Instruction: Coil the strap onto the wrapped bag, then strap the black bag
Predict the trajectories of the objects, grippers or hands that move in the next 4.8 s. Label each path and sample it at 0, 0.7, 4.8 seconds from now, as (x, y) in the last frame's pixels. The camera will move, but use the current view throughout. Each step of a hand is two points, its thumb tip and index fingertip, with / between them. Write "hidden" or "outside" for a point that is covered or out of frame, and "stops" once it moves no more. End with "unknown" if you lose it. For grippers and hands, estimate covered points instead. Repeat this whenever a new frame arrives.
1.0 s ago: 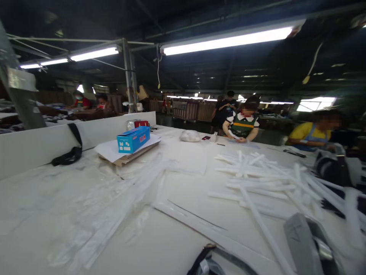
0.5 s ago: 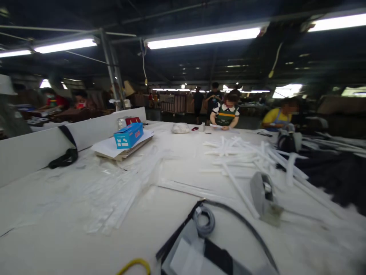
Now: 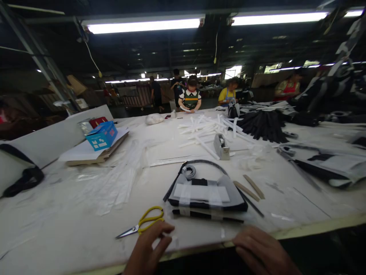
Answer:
left hand: (167, 235)/(168, 230) (185, 172)/(181, 172) (183, 171)/(181, 169)

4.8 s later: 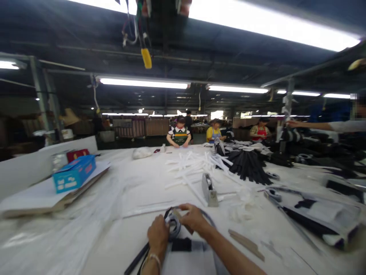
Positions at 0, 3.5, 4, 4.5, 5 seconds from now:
wrapped black handbag: (189, 256) outside (186, 272) outside (184, 272)
coiled grey strap: (173, 225) (168, 230) (171, 233) stops
left hand: (164, 226)/(163, 222) (162, 222)/(160, 229) (161, 225)/(159, 227) (162, 226)/(159, 228) (162, 226)/(161, 226)
right hand: (179, 223)/(178, 215) (170, 233)/(166, 230) (164, 227)/(163, 231) unknown

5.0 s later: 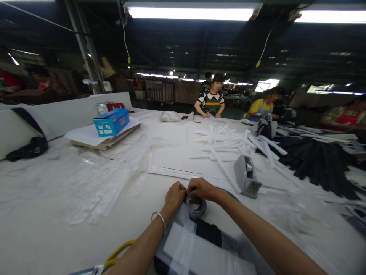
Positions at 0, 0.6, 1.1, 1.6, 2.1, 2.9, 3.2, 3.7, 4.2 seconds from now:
wrapped black handbag: (203, 246) (203, 246) (207, 251) (207, 253) (206, 255) (209, 255) (208, 251) (206, 249) (208, 245)
left hand: (184, 192)/(183, 192) (186, 197)/(184, 188) (189, 205)/(189, 196) (188, 205)/(186, 196) (187, 205)/(189, 193) (186, 202)/(186, 198) (188, 201)/(185, 196) (186, 191)/(188, 197) (191, 196)/(197, 197)

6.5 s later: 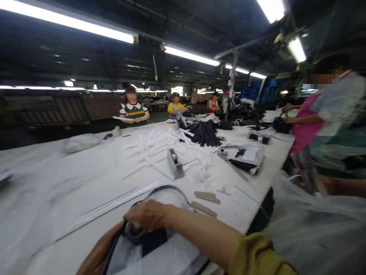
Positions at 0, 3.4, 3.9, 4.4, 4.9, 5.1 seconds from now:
wrapped black handbag: (157, 244) hidden (162, 246) (160, 246) (161, 250) (162, 251)
coiled grey strap: (134, 230) (142, 221) (142, 221) (137, 225) (132, 221) (132, 221)
right hand: (134, 226)/(134, 222) (222, 176)/(223, 173) (165, 197)/(164, 196) (139, 226)/(139, 215) (148, 203)/(148, 197) (147, 202)/(146, 196)

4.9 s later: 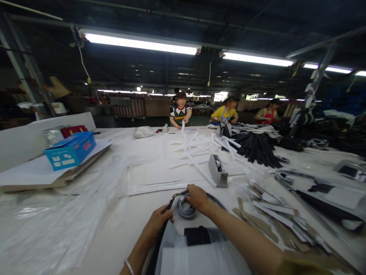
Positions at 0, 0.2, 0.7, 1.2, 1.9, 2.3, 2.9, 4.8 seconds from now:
left hand: (174, 210)/(175, 208) (173, 210)/(174, 205) (173, 209)/(170, 200) (173, 210)/(174, 202) (172, 212)/(176, 204) (173, 209)/(168, 201) (170, 202)/(168, 196) (164, 202)/(166, 200)
right hand: (188, 198)/(187, 191) (187, 196)/(186, 190) (186, 197)/(181, 191) (182, 198)/(175, 195) (182, 200)/(174, 195) (192, 198)/(185, 187) (206, 192)/(203, 194) (274, 243)/(269, 240)

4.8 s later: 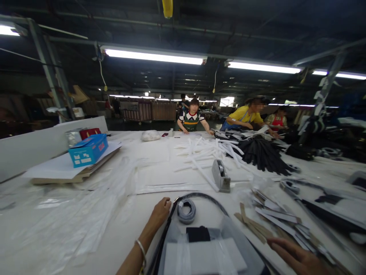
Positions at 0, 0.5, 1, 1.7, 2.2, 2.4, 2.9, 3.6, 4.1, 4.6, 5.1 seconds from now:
left hand: (169, 201)/(171, 199) (177, 212)/(175, 200) (174, 213)/(176, 201) (167, 216)/(172, 201) (167, 214)/(172, 201) (167, 215)/(173, 201) (168, 215)/(173, 201) (168, 215)/(174, 202) (168, 216)/(174, 202) (168, 216)/(174, 202) (172, 201)/(174, 198)

